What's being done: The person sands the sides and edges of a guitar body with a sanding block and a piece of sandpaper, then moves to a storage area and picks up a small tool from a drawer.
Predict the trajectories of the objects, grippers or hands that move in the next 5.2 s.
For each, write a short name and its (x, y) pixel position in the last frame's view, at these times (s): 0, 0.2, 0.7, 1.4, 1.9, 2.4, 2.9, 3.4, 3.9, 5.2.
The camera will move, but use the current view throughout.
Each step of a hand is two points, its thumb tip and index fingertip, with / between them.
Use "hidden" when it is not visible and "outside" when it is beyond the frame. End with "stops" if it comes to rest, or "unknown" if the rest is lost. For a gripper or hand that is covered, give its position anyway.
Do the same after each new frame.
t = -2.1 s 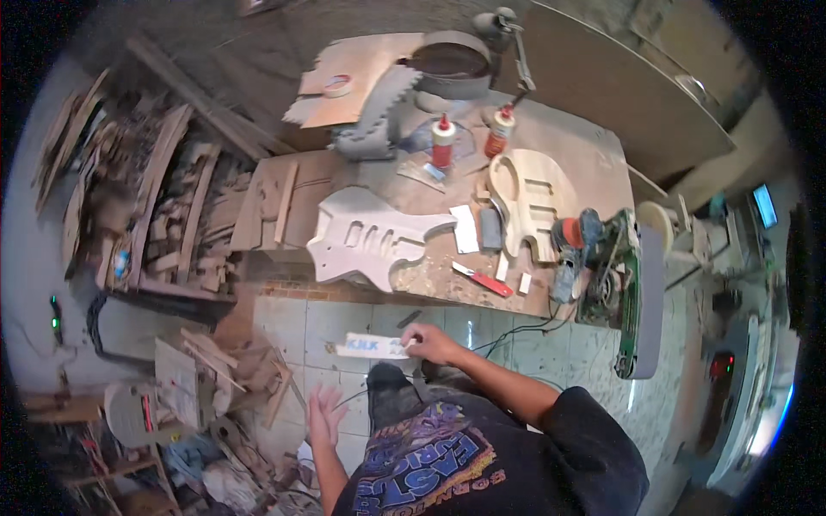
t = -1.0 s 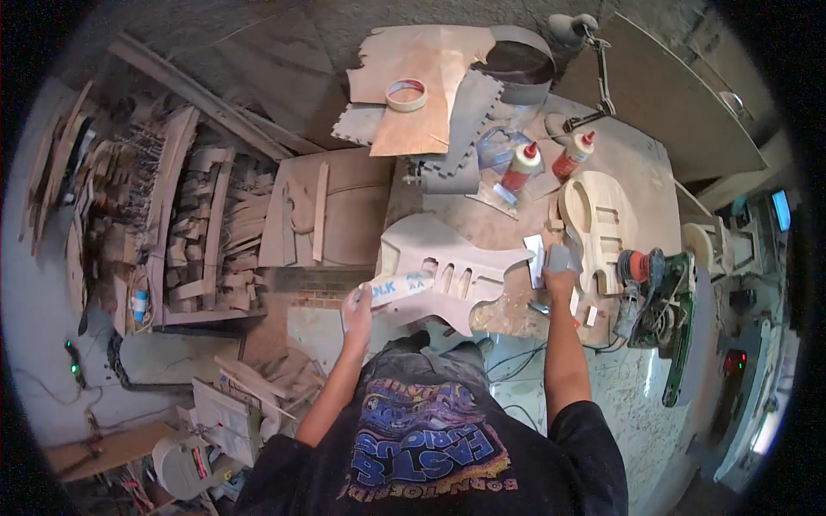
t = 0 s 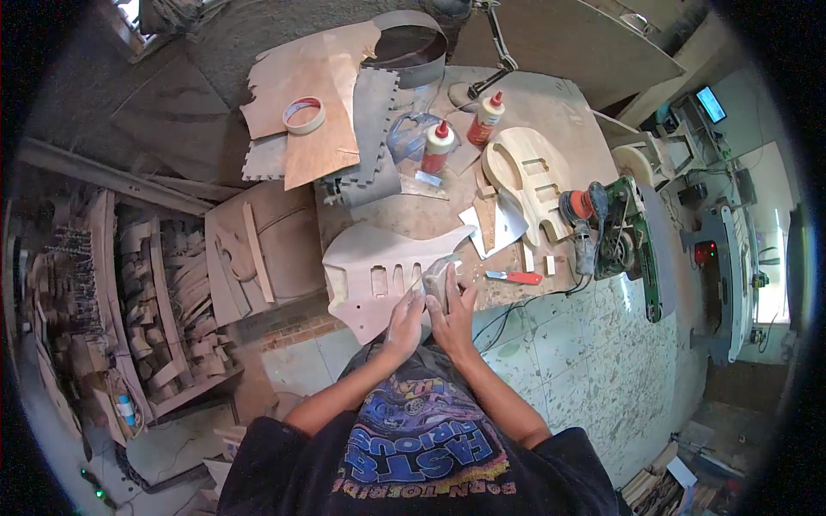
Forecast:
pale pinkish guitar body: (385, 273) (385, 273) (385, 273) (394, 282) (392, 287) (395, 270) (414, 275) (416, 271) (414, 261) (417, 273)
grey sanding block: (439, 284) (432, 284) (432, 308) (450, 307) (448, 319) (483, 312) (497, 262) (491, 257) (489, 261) (475, 278)
strip of sandpaper: (431, 277) (433, 274) (440, 285) (451, 295) (452, 308) (480, 299) (478, 262) (462, 265) (460, 267) (447, 277)
left hand: (418, 293)/(429, 285) (416, 295)/(427, 285) (432, 289)/(421, 270) (366, 255)/(342, 250) (360, 260)/(340, 246) (376, 271)/(350, 242) (414, 282)/(413, 242) (420, 270)/(412, 233) (416, 256)/(408, 219) (427, 266)/(414, 232)
right hand: (429, 300)/(452, 267) (431, 299)/(448, 266) (451, 290)/(442, 271) (468, 292)/(444, 292) (464, 311)/(446, 309) (483, 303)/(475, 302) (472, 269)/(488, 254) (452, 275)/(465, 264) (446, 274)/(462, 267) (445, 279)/(461, 274)

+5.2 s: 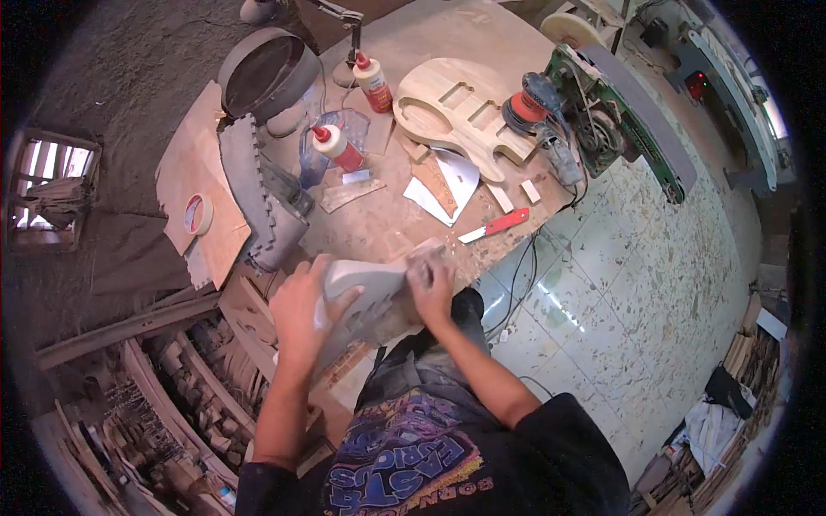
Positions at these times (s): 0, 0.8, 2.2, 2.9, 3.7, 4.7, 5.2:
pale pinkish guitar body: (364, 297) (367, 295) (362, 300) (367, 299) (380, 298) (325, 310) (341, 309)
grey sanding block: (422, 273) (409, 288) (424, 263) (433, 245) (438, 247) (356, 288) (342, 291)
strip of sandpaper: (419, 267) (405, 273) (421, 257) (430, 241) (436, 241) (351, 278) (335, 286)
left hand: (358, 293)/(329, 267) (377, 313)/(348, 289) (362, 298)/(329, 278) (360, 296)/(326, 275) (373, 305)/(341, 288) (342, 328)/(312, 294) (360, 326)/(331, 293)
right hand: (417, 270)/(433, 255) (404, 284)/(409, 266) (417, 268)/(428, 246) (419, 254)/(430, 238) (433, 250)/(439, 240) (346, 307)/(345, 276) (343, 312)/(339, 282)

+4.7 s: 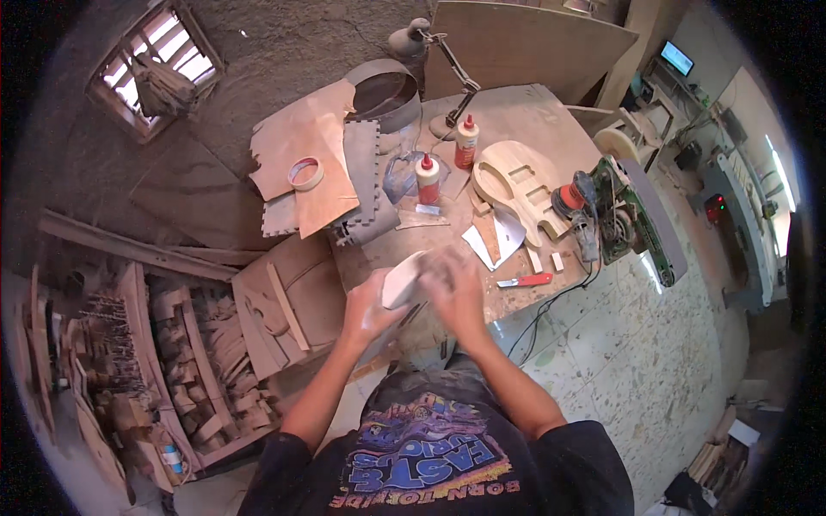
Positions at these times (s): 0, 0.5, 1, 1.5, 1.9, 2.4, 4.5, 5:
pale pinkish guitar body: (401, 286) (414, 290) (418, 297) (421, 278) (410, 285) (418, 301) (404, 286) (408, 290)
grey sanding block: (439, 273) (438, 265) (435, 286) (400, 318) (444, 276) (421, 307) (473, 276) (457, 276)
strip of sandpaper: (439, 264) (434, 260) (432, 278) (397, 309) (443, 268) (419, 300) (474, 272) (457, 272)
left hand: (409, 305)/(395, 271) (425, 308)/(411, 274) (427, 312)/(418, 280) (415, 304)/(403, 273) (416, 305)/(401, 275) (426, 321)/(412, 288) (375, 271)/(359, 255) (390, 286)/(368, 266)
right hand: (426, 286)/(434, 262) (431, 283)/(438, 259) (429, 302)/(437, 273) (408, 308)/(419, 284) (420, 298)/(432, 274) (419, 330)/(416, 304) (462, 275)/(473, 270) (459, 276)/(464, 266)

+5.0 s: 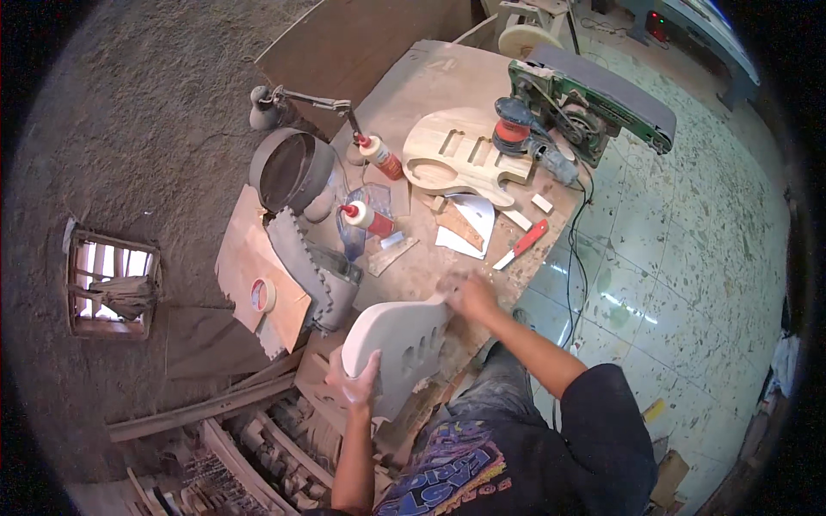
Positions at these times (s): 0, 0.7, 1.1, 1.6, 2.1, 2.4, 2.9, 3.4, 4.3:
pale pinkish guitar body: (398, 344) (399, 348) (402, 330) (396, 353) (400, 364) (401, 364) (399, 347) (406, 347) (413, 342)
grey sanding block: (450, 288) (443, 298) (367, 381) (395, 318) (391, 354) (396, 354) (446, 292) (477, 254) (448, 219)
strip of sandpaper: (448, 284) (438, 292) (364, 372) (389, 319) (386, 350) (391, 348) (439, 288) (473, 251) (444, 216)
left hand: (377, 353)/(351, 345) (391, 357)/(363, 351) (389, 364)/(367, 350) (413, 364)/(384, 351) (423, 365)/(394, 350) (422, 368)/(397, 353) (412, 361)/(381, 345) (395, 373)/(368, 358) (368, 389)/(362, 373)
right hand: (452, 287)/(451, 274) (434, 303)/(442, 286) (381, 392)/(362, 376) (402, 354)/(384, 335) (401, 370)/(380, 355) (408, 372)/(387, 358) (440, 303)/(442, 283) (470, 264)/(474, 247) (440, 211)/(430, 225)

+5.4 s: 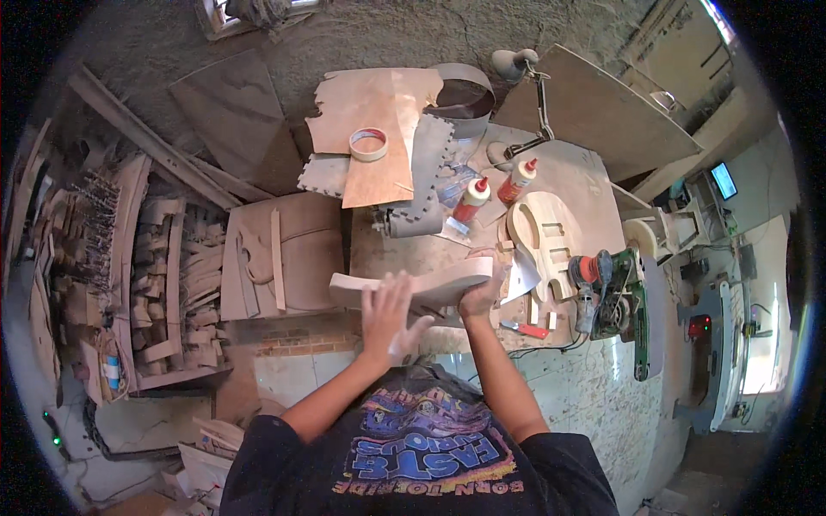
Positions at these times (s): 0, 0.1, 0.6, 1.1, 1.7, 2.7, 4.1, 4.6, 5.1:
pale pinkish guitar body: (421, 288) (425, 286) (445, 300) (466, 303) (482, 294) (504, 284) (506, 293) (505, 295) (479, 284)
grey sanding block: hidden hidden (515, 287) (483, 296) (497, 324) (493, 314) (496, 317) (493, 319) (523, 333)
strip of sandpaper: hidden hidden (516, 283) (483, 292) (497, 318) (494, 304) (497, 308) (494, 311) (525, 323)
left hand: (437, 319)/(407, 275) (449, 324)/(418, 275) (460, 308)/(453, 283) (439, 297)/(427, 288) (459, 290)/(453, 285) (473, 295)/(468, 287) (482, 303)/(471, 296) (484, 308)/(469, 288) (474, 290)/(450, 266)
right hand: (495, 263)/(470, 264) (491, 262)/(470, 264) (498, 282)/(503, 282) (469, 303)/(488, 295) (491, 323)/(501, 304) (492, 315)/(497, 304) (491, 320)/(494, 309) (486, 322)/(499, 311) (518, 334)/(527, 327)

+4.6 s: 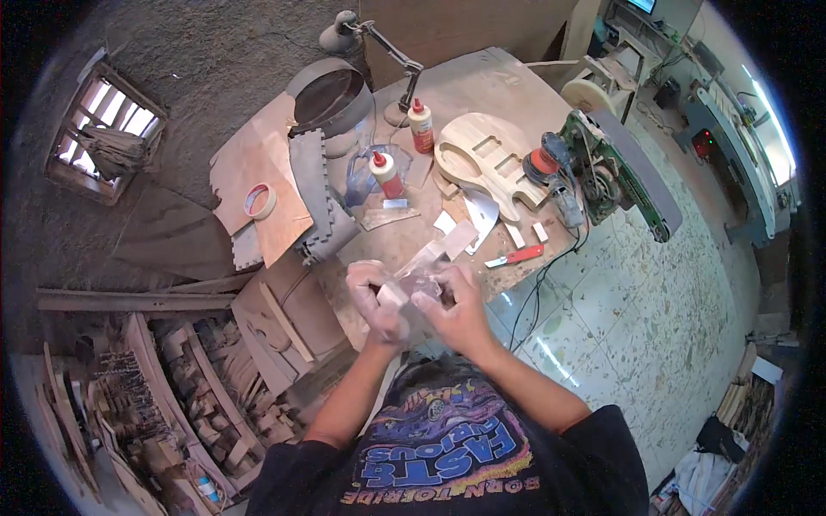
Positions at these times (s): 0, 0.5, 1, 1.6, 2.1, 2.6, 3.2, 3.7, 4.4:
pale pinkish guitar body: (419, 264) (411, 259) (420, 250) (434, 254) (443, 252) (443, 252) (420, 239) (414, 245) (424, 255)
grey sanding block: (427, 292) (482, 280) (468, 279) (461, 241) (467, 239) (462, 243) (460, 245) (438, 254) (448, 243)
strip of sandpaper: (423, 284) (478, 270) (467, 263) (458, 232) (465, 230) (459, 237) (456, 236) (435, 248) (444, 234)
left hand: (401, 291)/(380, 280) (412, 267)/(370, 263) (400, 256)/(399, 260) (425, 229)/(429, 242) (434, 223)/(436, 235) (429, 225)/(429, 237) (392, 232)/(402, 242) (391, 241)/(399, 252) (401, 242)/(405, 255)
right hand: (421, 299)/(430, 280) (476, 285)/(484, 271) (459, 275)/(469, 254) (450, 267)/(458, 244) (456, 261)/(464, 236) (452, 260)/(462, 235) (447, 259)/(460, 236) (430, 270)/(439, 245) (434, 269)/(440, 245)

